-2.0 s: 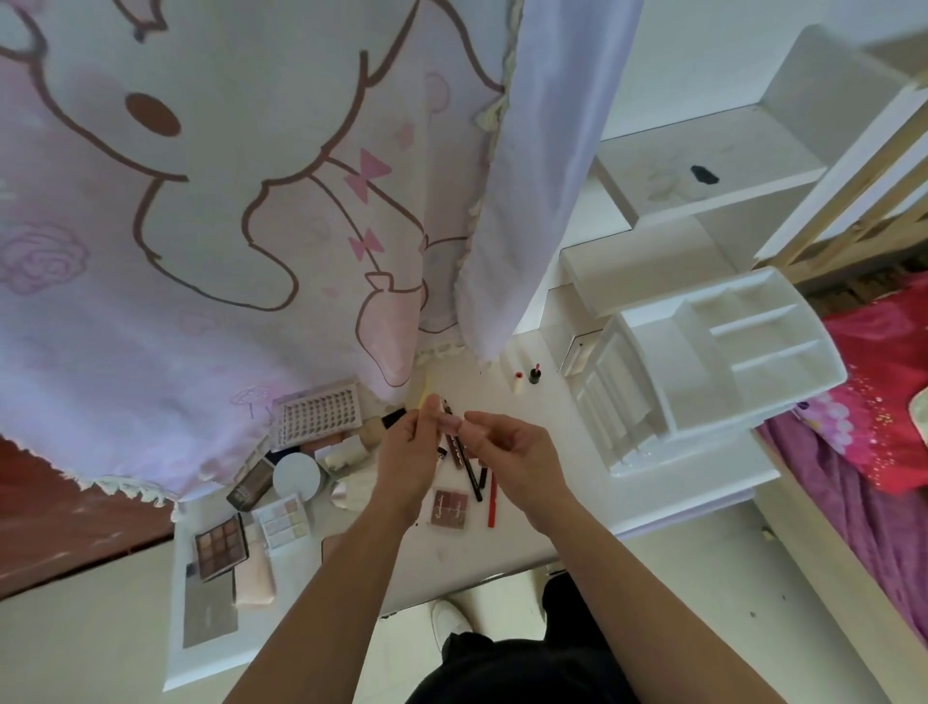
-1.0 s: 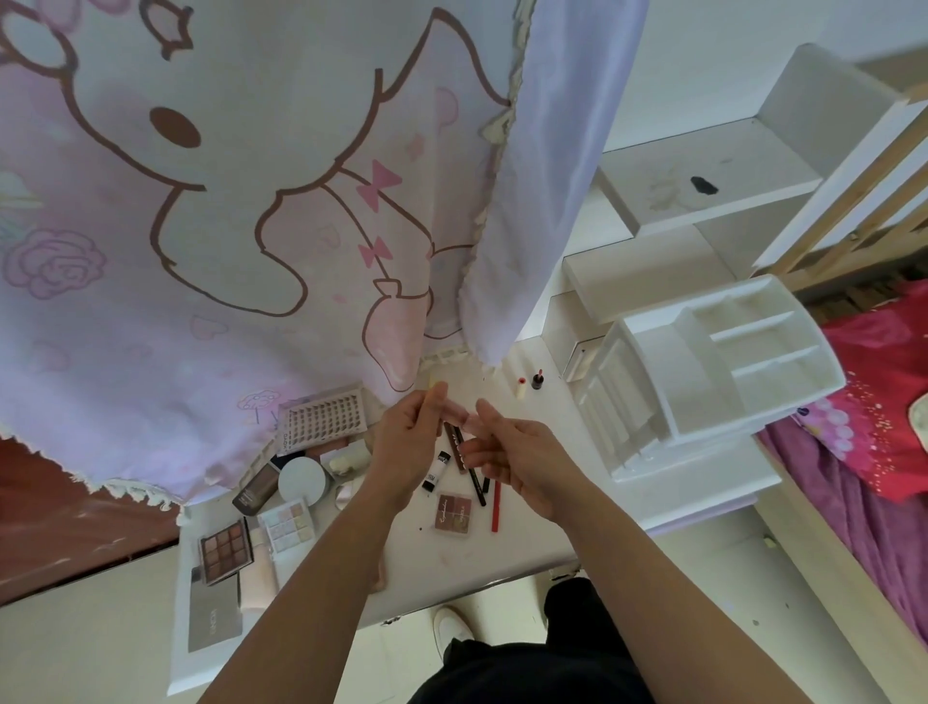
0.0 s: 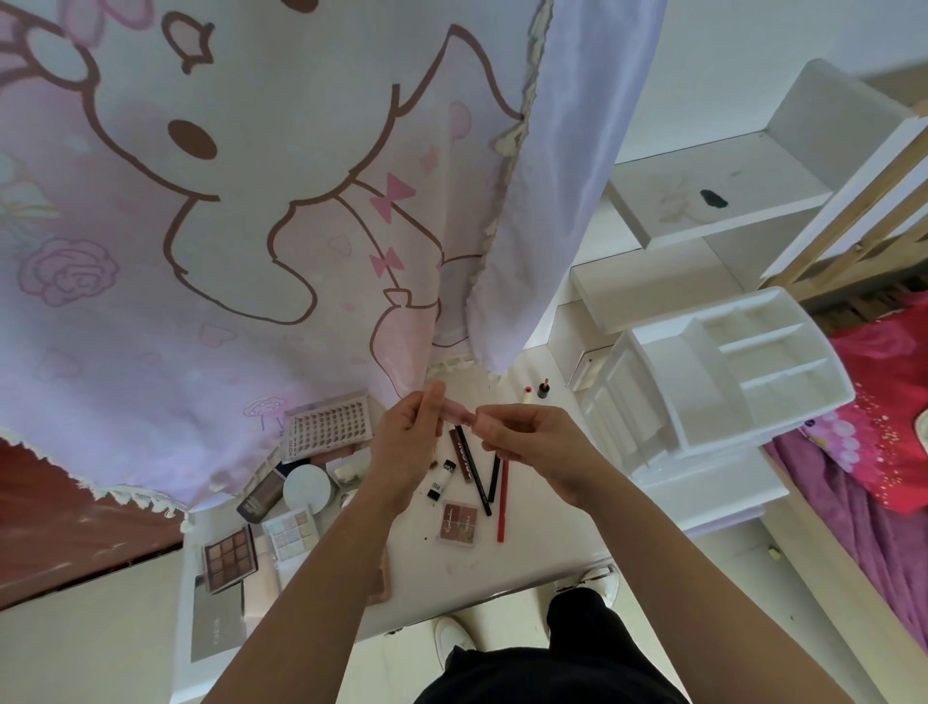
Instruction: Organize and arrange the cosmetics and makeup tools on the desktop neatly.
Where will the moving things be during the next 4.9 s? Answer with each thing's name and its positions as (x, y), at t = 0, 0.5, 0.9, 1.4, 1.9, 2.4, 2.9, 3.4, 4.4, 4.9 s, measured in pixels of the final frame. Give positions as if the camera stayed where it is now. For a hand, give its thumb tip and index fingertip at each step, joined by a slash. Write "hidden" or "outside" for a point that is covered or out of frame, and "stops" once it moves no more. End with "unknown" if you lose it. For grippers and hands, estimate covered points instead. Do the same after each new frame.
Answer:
pink lip gloss tube: (451, 409) (455, 407) (445, 400) (452, 394) (511, 425) (534, 410) stops
pink lip gloss applicator cap: (478, 422) (488, 420) (503, 419) (539, 404) (569, 407) (555, 407) stops
white lip gloss tube: (445, 473) (445, 473) (445, 473) (445, 473) (445, 473) (445, 473) (445, 473) (445, 473) (460, 457) (449, 447)
black and white lip gloss applicator cap: (435, 492) (435, 492) (435, 492) (435, 492) (435, 492) (435, 492) (435, 492) (435, 492) (438, 459) (424, 449)
left hand: (438, 383)/(466, 412) (441, 378)/(469, 408) (425, 376)/(460, 404) (447, 397)/(458, 404) (521, 425)/(515, 424) (538, 416)/(531, 407) (505, 435)/(497, 411) (437, 513)/(430, 489) (439, 454)/(442, 453) (421, 440)/(431, 444)
right hand: (477, 427)/(474, 414) (487, 409)/(475, 424) (498, 429)/(495, 406) (544, 407)/(529, 408) (566, 402)/(565, 405) (554, 412)/(555, 404) (564, 436)/(574, 413) (491, 459)/(491, 442) (470, 444)/(460, 462) (448, 452)/(454, 437)

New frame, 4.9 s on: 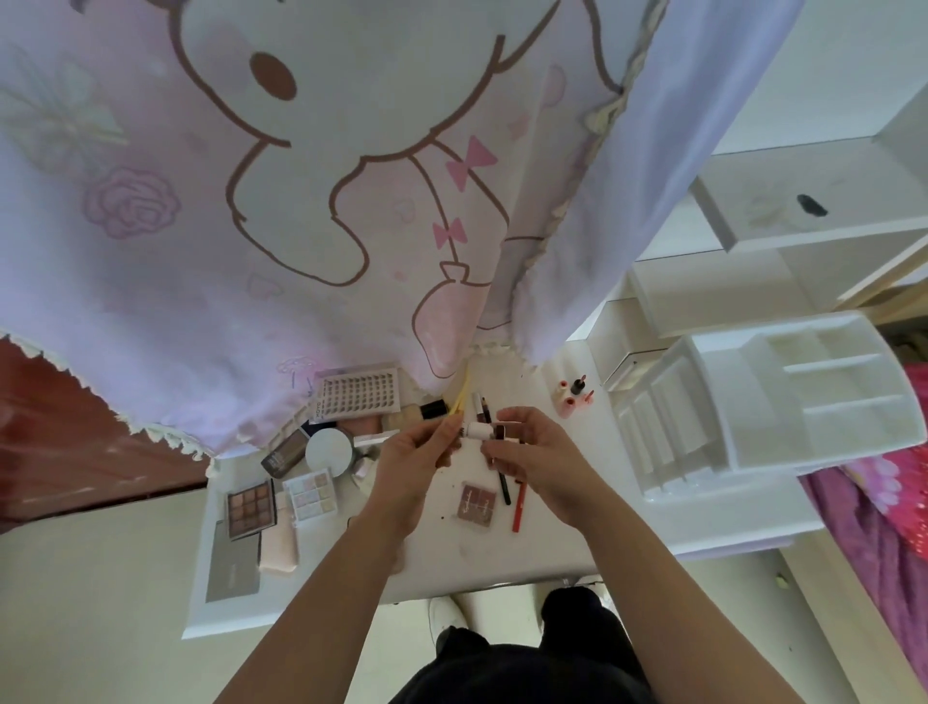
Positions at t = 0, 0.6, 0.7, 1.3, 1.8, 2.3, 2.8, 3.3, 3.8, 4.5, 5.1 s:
white lip gloss tube: (484, 431) (492, 435) (501, 435) (592, 430) (592, 424) stops
black and white lip gloss applicator cap: (458, 430) (456, 432) (455, 430) (512, 421) (553, 430) (568, 427) stops
tan contour palette: (397, 559) (397, 559) (397, 559) (397, 559) (397, 559) (397, 559) (397, 559) (397, 559) (378, 540) (387, 532) (394, 537)
small pink eyeshadow palette: (476, 504) (476, 504) (476, 504) (476, 504) (476, 504) (476, 504) (476, 504) (476, 504) (476, 503) (466, 503) (439, 490)
left hand: (457, 420)/(466, 425) (456, 421)/(463, 427) (453, 418)/(461, 425) (508, 432)/(508, 425) (559, 437)/(555, 425) (574, 428)/(568, 422) (568, 439)/(561, 421) (454, 478)/(457, 467) (391, 538)/(370, 512) (400, 538)/(385, 514) (359, 482)/(327, 444)
right hand: (484, 436)/(490, 422) (499, 429)/(492, 427) (509, 431)/(503, 427) (591, 432)/(585, 422) (592, 426)/(594, 417) (592, 425)/(601, 412) (593, 433)/(607, 414) (550, 462)/(558, 450) (486, 492)/(490, 469) (480, 522)/(470, 487) (441, 469)/(438, 435)

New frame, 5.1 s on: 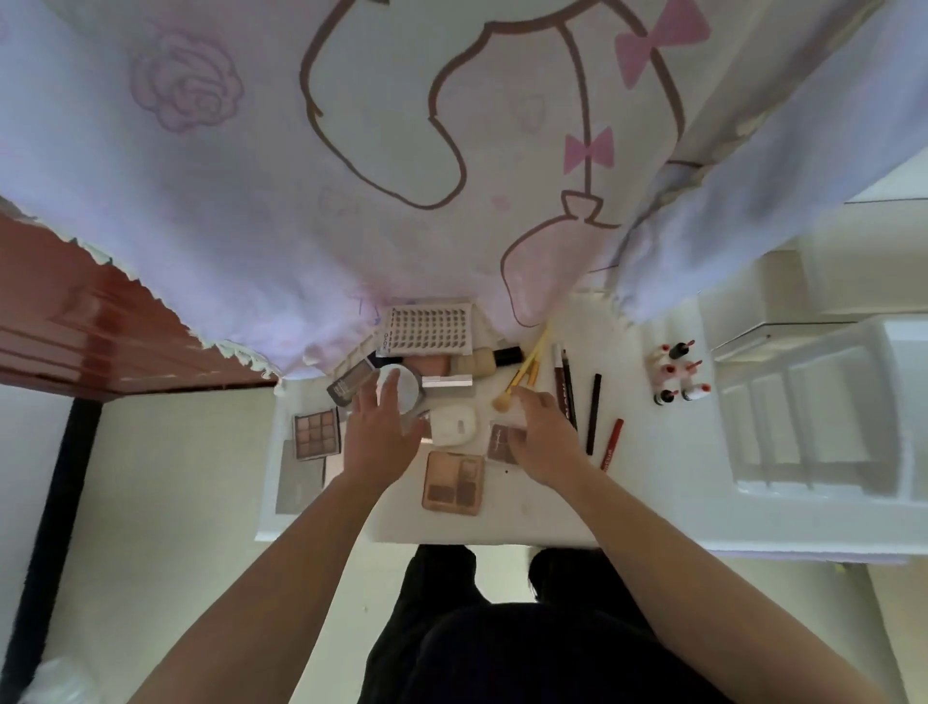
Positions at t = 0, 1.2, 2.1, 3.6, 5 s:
false eyelash tray: (426, 328) (493, 323) stops
round loose powder jar: (397, 389) (343, 342) (336, 336) stops
round white powder jar lid: (397, 388) (342, 339) (334, 334) stops
pink cushion compact: (426, 366) (426, 366) (422, 357) (374, 375) (522, 490)
left hand: (425, 423)/(394, 379) (370, 350)/(333, 339) (398, 392)/(406, 348) (355, 355)/(385, 365) (530, 490)/(551, 493)
right hand: (512, 425)/(512, 386) (534, 344)/(526, 343) (508, 379)/(531, 344) (389, 375)/(407, 348) (535, 543)/(520, 457)

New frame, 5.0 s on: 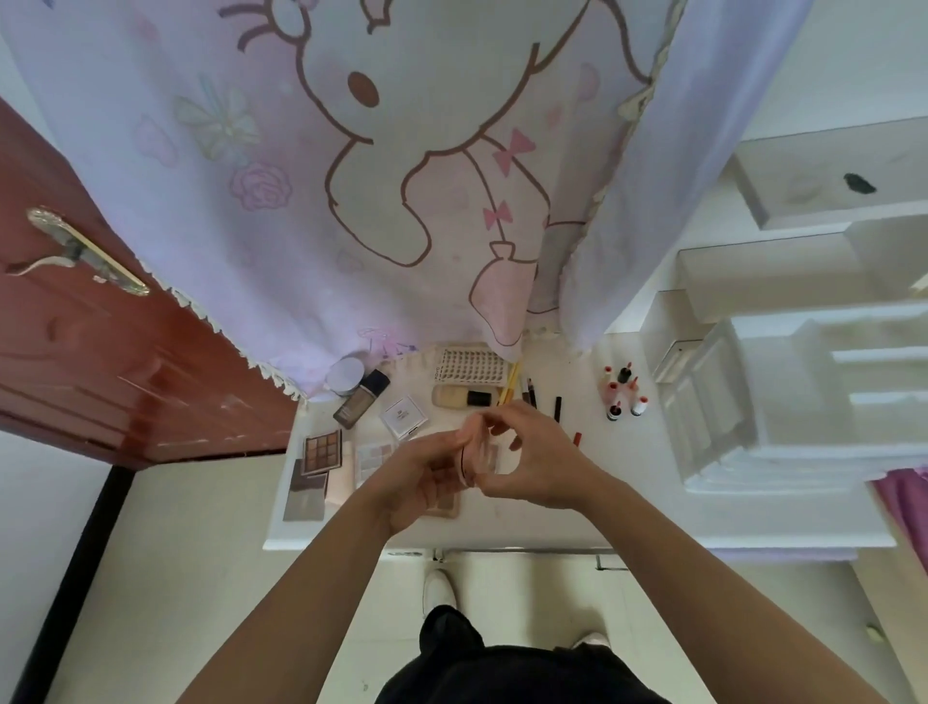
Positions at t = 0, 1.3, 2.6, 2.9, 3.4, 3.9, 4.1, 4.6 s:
pink cushion compact: (473, 449) (434, 395) (425, 389) (431, 383) (448, 430) (443, 454) (448, 453) (507, 446)
left hand: (471, 435)/(490, 443) (430, 365)/(459, 383) (416, 354)/(453, 396) (418, 343)/(463, 366) (443, 397)/(476, 417) (445, 418)/(474, 451) (448, 426)/(467, 458) (487, 432)/(500, 459)
right hand: (477, 476)/(468, 419) (426, 428)/(448, 366) (432, 391)/(433, 369) (435, 403)/(435, 361) (439, 462)/(457, 420) (446, 472)/(469, 454) (474, 436)/(479, 432) (537, 453)/(541, 450)

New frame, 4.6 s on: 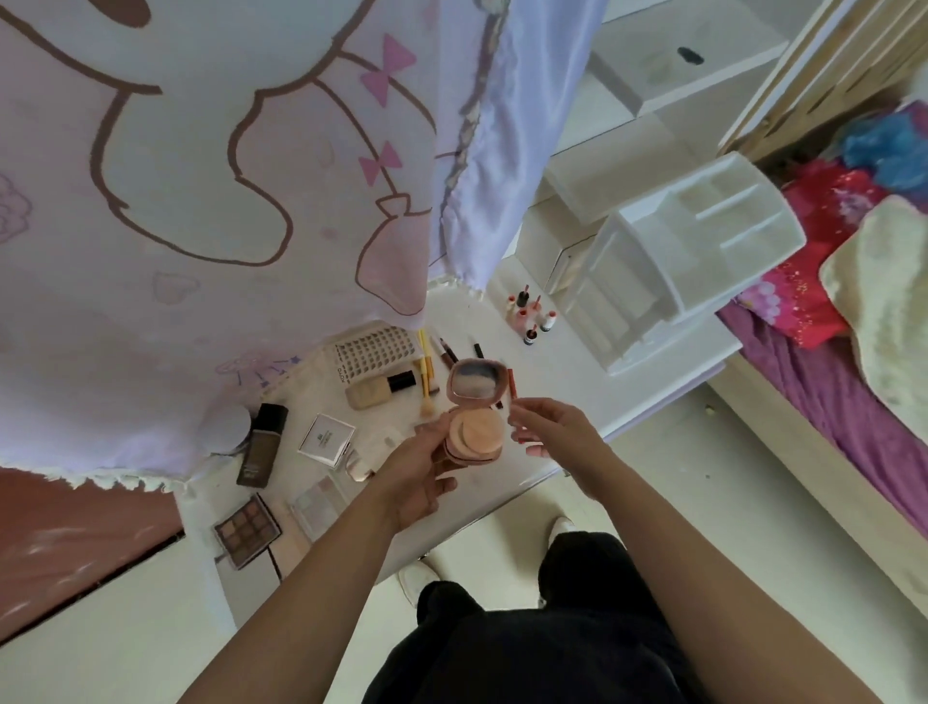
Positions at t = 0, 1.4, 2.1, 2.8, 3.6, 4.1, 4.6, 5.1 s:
round loose powder jar: (226, 430) (226, 430) (226, 430) (226, 430) (226, 430) (225, 425) (255, 458) (325, 486)
round white powder jar lid: (223, 428) (223, 428) (223, 428) (223, 428) (223, 428) (257, 442) (297, 457) (343, 475)
pink cushion compact: (476, 418) (574, 367) stops
left hand: (451, 415)/(471, 434) (562, 370)/(551, 370) (537, 381)/(534, 373) (323, 517)/(322, 498) (270, 513)/(239, 494) (243, 455)/(246, 409) (283, 452)/(277, 445) (323, 482)/(325, 466)
right hand: (512, 411)/(508, 406) (594, 371)/(591, 369) (608, 379)/(615, 388) (420, 452)/(424, 439) (386, 481)/(379, 453) (380, 451)/(369, 426) (347, 420)/(329, 401) (344, 475)/(340, 477)

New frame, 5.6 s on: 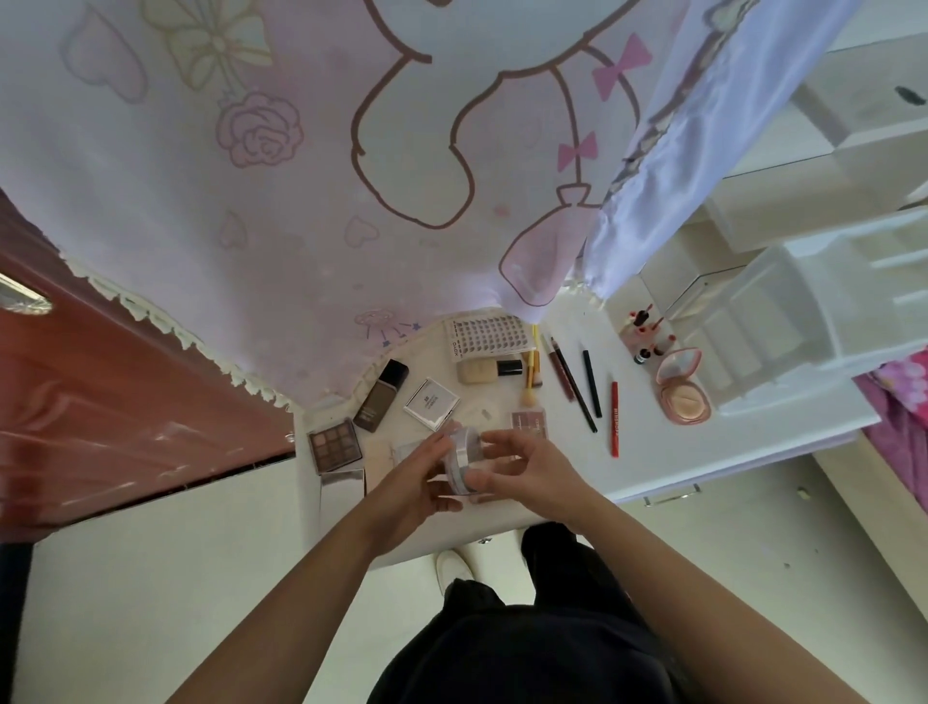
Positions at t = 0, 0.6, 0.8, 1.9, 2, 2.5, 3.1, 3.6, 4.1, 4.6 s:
round loose powder jar: (458, 463) (455, 477) (457, 477) (483, 468) (482, 466) (483, 449) (489, 441) (498, 431) (491, 411) (534, 407)
round white powder jar lid: (470, 462) (467, 472) (471, 472) (500, 464) (500, 460) (537, 441) (574, 447) (569, 440) stops
red makeup pencil: (613, 418) (613, 418) (613, 418) (613, 418) (613, 418) (613, 418) (613, 418) (612, 406) (574, 401) (583, 403)
short black makeup pen: (592, 383) (592, 383) (592, 383) (592, 383) (592, 383) (592, 383) (592, 383) (592, 383) (565, 377) (575, 375)
long black eyebrow pencil: (574, 386) (574, 386) (574, 386) (574, 386) (574, 386) (574, 386) (574, 386) (574, 386) (560, 378) (568, 364)
left hand: (452, 436)/(472, 429) (445, 441)/(479, 459) (448, 443)/(482, 455) (470, 434)/(504, 450) (472, 432)/(508, 449) (469, 418)/(501, 433) (464, 412)/(498, 426) (482, 407)/(503, 423) (468, 390)/(484, 403) (514, 391)/(522, 403)
right hand: (468, 476)/(478, 439) (450, 484)/(469, 440) (456, 509)/(469, 431) (480, 503)/(492, 423) (475, 486)/(500, 420) (520, 478)/(523, 407) (560, 477)/(582, 426) (593, 428)/(617, 410) (547, 424)/(574, 397) (556, 477)/(583, 426)

